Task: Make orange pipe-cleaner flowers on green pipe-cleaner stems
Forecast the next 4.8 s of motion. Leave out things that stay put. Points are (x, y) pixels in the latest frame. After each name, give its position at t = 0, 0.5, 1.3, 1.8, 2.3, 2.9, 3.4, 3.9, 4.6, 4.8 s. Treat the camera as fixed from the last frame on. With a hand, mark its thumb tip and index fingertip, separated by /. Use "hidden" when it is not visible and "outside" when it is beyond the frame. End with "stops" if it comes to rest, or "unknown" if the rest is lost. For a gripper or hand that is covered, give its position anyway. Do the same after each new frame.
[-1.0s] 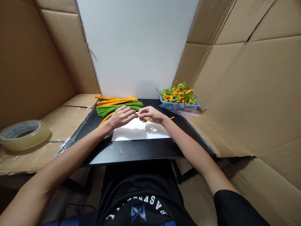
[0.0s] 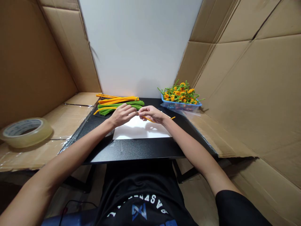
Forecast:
long orange pipe cleaner: (139, 114) (139, 115) (138, 114) (139, 115) (139, 115) (138, 116) (138, 117) (123, 105) (102, 114) (100, 115)
left hand: (135, 113)/(136, 115) (136, 114)/(136, 116) (135, 113)/(136, 115) (135, 113)/(136, 116) (136, 114)/(135, 115) (135, 115)/(136, 116) (134, 118)/(136, 119) (122, 105)/(123, 106) (135, 113)/(136, 103) (140, 113)/(142, 106)
right hand: (139, 115)/(140, 114) (139, 116)/(140, 116) (138, 115)/(139, 115) (138, 116)/(139, 117) (138, 116)/(138, 117) (140, 117)/(139, 119) (139, 120)/(139, 122) (155, 109)/(154, 107) (149, 106)/(147, 104) (141, 109)/(139, 109)

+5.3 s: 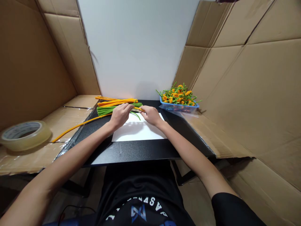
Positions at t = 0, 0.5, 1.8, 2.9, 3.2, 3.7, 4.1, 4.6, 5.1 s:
long orange pipe cleaner: (98, 117) (99, 117) (96, 118) (91, 125) (92, 125) (120, 129) (121, 129) (129, 123) (119, 127)
thin wooden stick: (161, 115) (161, 115) (161, 115) (161, 115) (154, 110) (158, 111) (152, 110) (144, 109) (144, 105)
left hand: (132, 108)/(133, 108) (130, 108)/(132, 104) (137, 109)/(137, 113) (131, 108)/(130, 112) (133, 108)/(131, 112) (137, 116)/(139, 112) (135, 114)/(138, 115) (131, 114)/(134, 112) (135, 113)/(134, 112)
right hand: (141, 112)/(139, 111) (143, 101)/(142, 107) (138, 112)/(144, 116) (136, 119)/(139, 120) (134, 121)/(140, 122) (138, 113)/(139, 114) (137, 115)/(136, 117) (131, 114)/(136, 119) (135, 114)/(135, 117)

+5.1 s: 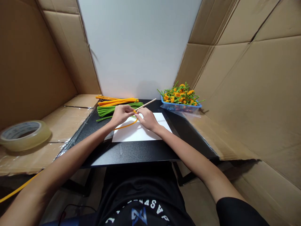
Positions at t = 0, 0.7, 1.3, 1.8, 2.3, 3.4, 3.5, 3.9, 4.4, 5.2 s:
long orange pipe cleaner: (119, 127) (106, 147) (105, 151) (106, 150) (128, 152) (131, 105) (172, 119) (180, 119) (169, 130) (173, 130)
thin wooden stick: (145, 105) (145, 102) (146, 108) (142, 106) (147, 125) (125, 92) (125, 91) (138, 118) (138, 107) (148, 115)
left hand: (136, 113)/(135, 112) (137, 112)/(136, 111) (138, 110)/(136, 112) (138, 111)/(135, 111) (137, 125)/(136, 123) (131, 102)/(129, 105) (130, 103)/(129, 103) (139, 123)/(140, 122) (140, 113)/(139, 116) (144, 123)/(144, 127)
right hand: (135, 114)/(136, 116) (137, 113)/(135, 114) (136, 115)/(135, 115) (136, 115)/(134, 116) (137, 124)/(139, 125) (134, 105)/(131, 106) (135, 107)/(133, 108) (140, 119)/(143, 121) (141, 116)/(142, 120) (145, 119)/(147, 121)

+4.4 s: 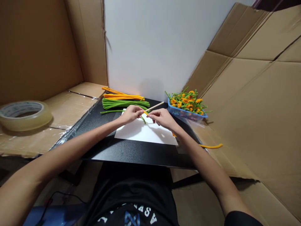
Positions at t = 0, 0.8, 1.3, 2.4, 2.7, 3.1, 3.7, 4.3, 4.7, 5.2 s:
long orange pipe cleaner: (174, 135) (180, 137) (152, 133) (191, 142) (192, 144) (195, 148) (178, 138) (149, 124) (177, 136) (178, 139)
thin wooden stick: (154, 107) (167, 120) (166, 135) (160, 115) (160, 114) (161, 115) (164, 118) (153, 124) (165, 119) (163, 111)
left hand: (146, 112)/(145, 115) (151, 124)/(150, 128) (153, 135)/(152, 138) (151, 122)/(147, 126) (152, 120)/(149, 124) (152, 121)/(150, 124) (152, 123)/(150, 126) (146, 124)/(148, 124) (152, 121)/(150, 125) (151, 119)/(150, 123)
right hand: (148, 116)/(147, 120) (153, 120)/(153, 122) (149, 128)/(152, 130) (153, 117)/(152, 121) (153, 115)/(152, 118) (150, 117)/(150, 121) (153, 126)/(154, 129) (152, 125)/(151, 127) (154, 120)/(154, 125) (154, 123)/(152, 127)

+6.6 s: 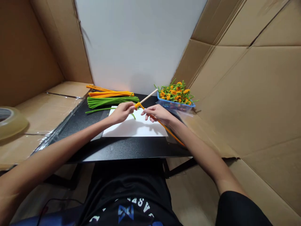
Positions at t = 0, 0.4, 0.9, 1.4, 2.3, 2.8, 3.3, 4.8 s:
long orange pipe cleaner: (164, 127) (141, 116) (147, 124) (145, 109) (143, 110) (144, 124) (148, 124) (141, 107)
thin wooden stick: (147, 97) (144, 116) (153, 125) (152, 105) (150, 106) (151, 125) (154, 123) (147, 105)
left hand: (136, 109)/(135, 113) (133, 119)/(135, 120) (137, 127)/(136, 131) (136, 112)/(136, 113) (135, 115)/(137, 116) (131, 125)/(136, 126) (140, 125)/(136, 130) (132, 112)/(132, 116)
right hand: (141, 112)/(141, 116) (142, 118)/(146, 120) (147, 123)/(147, 124) (146, 117)/(151, 115) (145, 115)/(145, 118) (146, 121)/(149, 123) (150, 114)/(156, 120) (145, 117)/(146, 123)

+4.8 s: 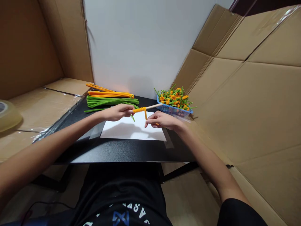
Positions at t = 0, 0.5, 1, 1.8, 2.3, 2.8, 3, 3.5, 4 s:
long orange pipe cleaner: (142, 109) (142, 113) (142, 116) (146, 116) (145, 118) (149, 128) (146, 123) (145, 117) (147, 115)
thin wooden stick: (148, 108) (146, 112) (145, 115) (151, 116) (150, 117) (153, 128) (151, 123) (149, 116) (148, 114)
left hand: (133, 114)/(132, 118) (130, 116)/(131, 118) (127, 119)/(132, 120) (130, 121)/(135, 122) (131, 122)/(133, 124) (131, 130)/(135, 131) (129, 126)/(134, 126) (135, 120)/(133, 122) (137, 120)/(134, 125)
right hand: (146, 120)/(146, 126) (145, 123)/(146, 126) (148, 119)/(148, 121) (154, 123)/(155, 127) (152, 123)/(153, 125) (156, 125)/(157, 126) (154, 119)/(155, 122) (153, 114)/(151, 115) (153, 110)/(152, 110)

